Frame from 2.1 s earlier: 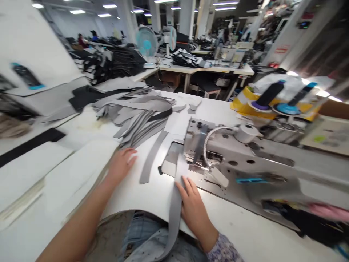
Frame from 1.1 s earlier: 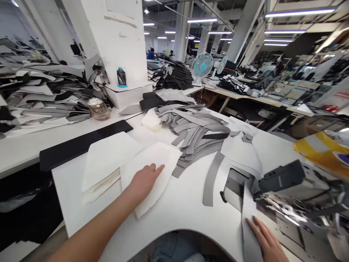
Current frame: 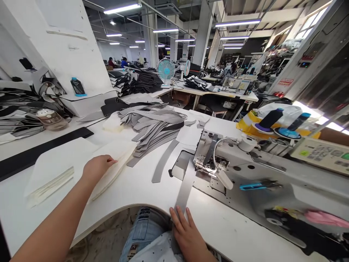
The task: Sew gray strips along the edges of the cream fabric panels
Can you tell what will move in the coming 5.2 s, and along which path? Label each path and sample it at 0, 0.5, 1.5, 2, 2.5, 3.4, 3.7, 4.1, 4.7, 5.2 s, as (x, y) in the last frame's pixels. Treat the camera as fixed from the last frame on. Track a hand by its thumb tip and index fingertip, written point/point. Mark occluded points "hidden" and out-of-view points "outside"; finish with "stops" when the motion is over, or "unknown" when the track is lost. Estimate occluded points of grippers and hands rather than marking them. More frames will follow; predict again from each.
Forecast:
gray fabric strip: (183, 198) (187, 211) (195, 204) (196, 205) (193, 200) (195, 195) (197, 193) (199, 190) (201, 181) (203, 175)
cream fabric panel: (106, 162) (170, 183) (176, 196) (175, 195) (174, 190) (176, 167) (179, 163) (181, 158) (182, 154) (184, 152)
left hand: (116, 160)/(112, 165) (179, 204)/(185, 201) (187, 171)/(186, 171) (188, 171)/(185, 171) (190, 168)/(187, 166) (185, 187)/(183, 192) (184, 183)/(185, 188) (185, 179)/(187, 182) (185, 178)/(187, 182) (186, 174)/(188, 176)
right hand: (171, 233)/(171, 225) (194, 200)/(188, 189) (189, 194)/(186, 190) (190, 193)/(187, 191) (191, 188)/(188, 186) (191, 190)/(189, 187) (185, 211)/(185, 207) (187, 203)/(187, 199) (186, 205)/(185, 198) (185, 205)/(184, 197)

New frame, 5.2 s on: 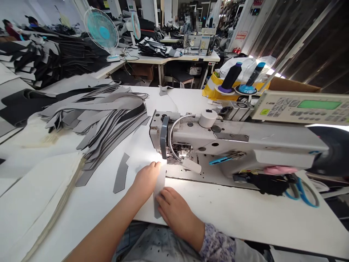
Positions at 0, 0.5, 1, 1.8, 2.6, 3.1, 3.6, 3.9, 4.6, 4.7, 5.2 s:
gray fabric strip: (161, 178) (163, 172) (159, 149) (162, 104) stops
cream fabric panel: (141, 149) (142, 144) (142, 140) (142, 136) (144, 128) (146, 127) (146, 127) (146, 127) hidden hidden hidden
gray fabric strip: (122, 169) (122, 169) (122, 169) (122, 169) (122, 169) (119, 143) (145, 209) (150, 214) (160, 223) (159, 223) (155, 214)
left hand: (153, 172)/(158, 171) (153, 174)/(157, 175) (157, 167)/(162, 167) (159, 165)/(162, 166) unknown
right hand: (158, 206)/(155, 198) (156, 205)/(156, 196) (157, 191)/(156, 188) (161, 181)/(158, 178) (162, 181)/(157, 173) (161, 181)/(156, 174) (154, 195)/(146, 186) (163, 233)/(153, 215) (166, 214)/(157, 202) (165, 213)/(156, 200) (163, 199)/(154, 190)

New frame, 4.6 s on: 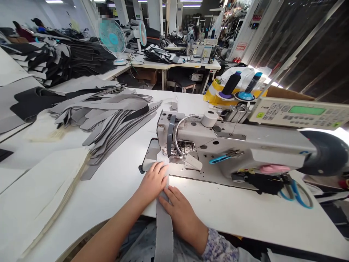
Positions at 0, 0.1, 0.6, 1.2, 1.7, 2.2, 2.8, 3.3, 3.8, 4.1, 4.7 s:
gray fabric strip: (164, 213) (163, 212) (159, 205) (158, 196) (156, 194) (157, 189) (154, 191) (156, 215) (161, 219) (161, 218) (161, 213)
cream fabric panel: hidden hidden hidden outside outside (24, 200) (25, 189) (137, 197) (141, 204) stops
left hand: (165, 176)/(169, 167) (165, 175)/(169, 166) (163, 167)/(168, 161) (77, 168)/(79, 164) outside (44, 202)/(52, 192) (45, 183)/(50, 182) (156, 195)/(162, 196) (158, 166)/(151, 168) (158, 163)/(155, 164) (159, 162)/(156, 162)
right hand: (166, 210)/(159, 198) (166, 209)/(158, 196) (164, 196)/(156, 186) (158, 231)/(150, 223) (164, 230)/(146, 236) (163, 231)/(149, 236) (161, 215)/(149, 216) (162, 190)/(160, 191) (164, 187)/(160, 187) stops

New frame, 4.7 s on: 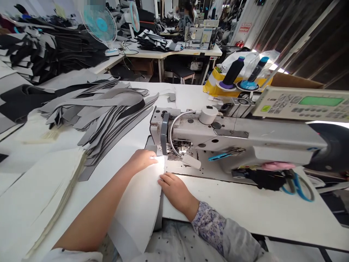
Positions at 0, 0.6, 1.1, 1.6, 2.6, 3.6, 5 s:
gray fabric strip: (159, 213) (158, 207) (158, 204) (157, 203) (160, 182) (161, 161) (163, 101)
cream fabric panel: (139, 202) (140, 197) (134, 176) (135, 168) (138, 151) (141, 139) (142, 129)
right hand: (162, 184)/(159, 184) (162, 179)/(159, 179) (163, 173)/(159, 172) (158, 212)/(155, 203) (157, 195)/(153, 183) (158, 187)/(156, 175) (163, 177)/(158, 171)

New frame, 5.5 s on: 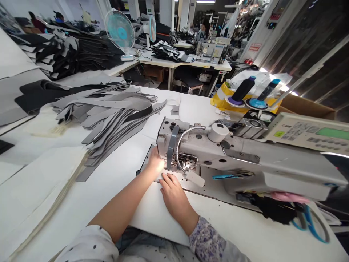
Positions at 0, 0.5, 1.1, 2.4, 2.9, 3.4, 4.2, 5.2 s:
gray fabric strip: hidden hidden (146, 191) (155, 210) (154, 208) (153, 216) (153, 204) (159, 223)
cream fabric panel: hidden hidden hidden hidden outside outside outside (131, 225)
right hand: (164, 189)/(159, 181) (163, 189)/(157, 183) (160, 195)/(151, 186) (166, 197)/(154, 184) (168, 200)/(155, 183) (165, 212)/(147, 201) (155, 253)/(136, 253) (158, 209)/(153, 205)

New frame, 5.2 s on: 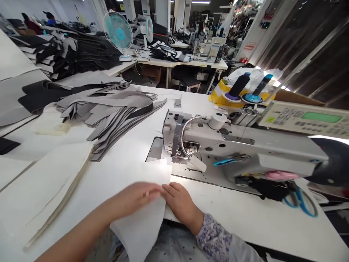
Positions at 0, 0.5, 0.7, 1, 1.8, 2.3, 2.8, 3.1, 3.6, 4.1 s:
gray fabric strip: (165, 207) (167, 199) (167, 199) (164, 207) (161, 209) (160, 207) stops
cream fabric panel: (143, 204) (144, 204) (144, 204) (145, 199) (145, 195) (145, 195) (146, 193) (147, 190) (140, 171) (144, 164)
left hand: (155, 191)/(161, 189) (159, 169)/(156, 161) (158, 169)/(151, 165) (159, 159)/(154, 163) (163, 157)/(160, 156) (163, 156)/(161, 159) (164, 156)/(163, 157) (167, 152)/(166, 152) (159, 188)/(159, 188) (160, 177)/(162, 180)
right hand: (164, 195)/(159, 192) (163, 193)/(158, 190) (163, 193)/(158, 190) (163, 190)/(157, 184) (167, 183)/(159, 179) (165, 184)/(160, 181) (166, 185)/(160, 180) (166, 180)/(160, 176) (166, 179)/(162, 175) (161, 207)/(161, 203)

